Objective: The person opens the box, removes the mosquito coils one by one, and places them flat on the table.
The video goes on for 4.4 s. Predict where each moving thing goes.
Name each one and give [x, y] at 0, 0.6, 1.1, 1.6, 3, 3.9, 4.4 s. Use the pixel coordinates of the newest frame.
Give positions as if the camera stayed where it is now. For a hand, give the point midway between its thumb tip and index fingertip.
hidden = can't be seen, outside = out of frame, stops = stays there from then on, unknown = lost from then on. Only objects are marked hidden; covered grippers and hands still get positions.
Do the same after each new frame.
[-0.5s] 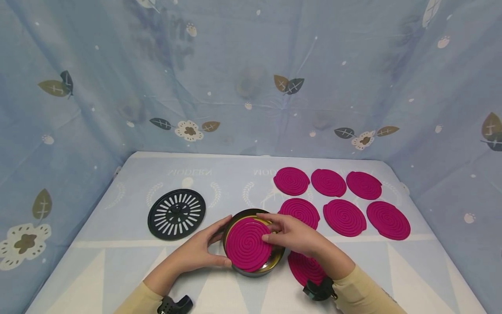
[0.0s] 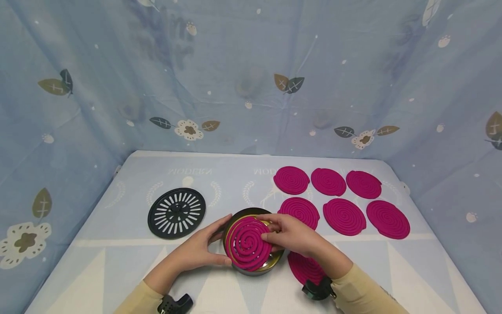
magenta spiral mosquito coil: [250, 242] [252, 239] [260, 233] [276, 230] [335, 240] [366, 261] [367, 262]
right hand: [255, 229] [260, 224] [271, 219] [289, 217] [352, 233] [382, 254] [385, 257]

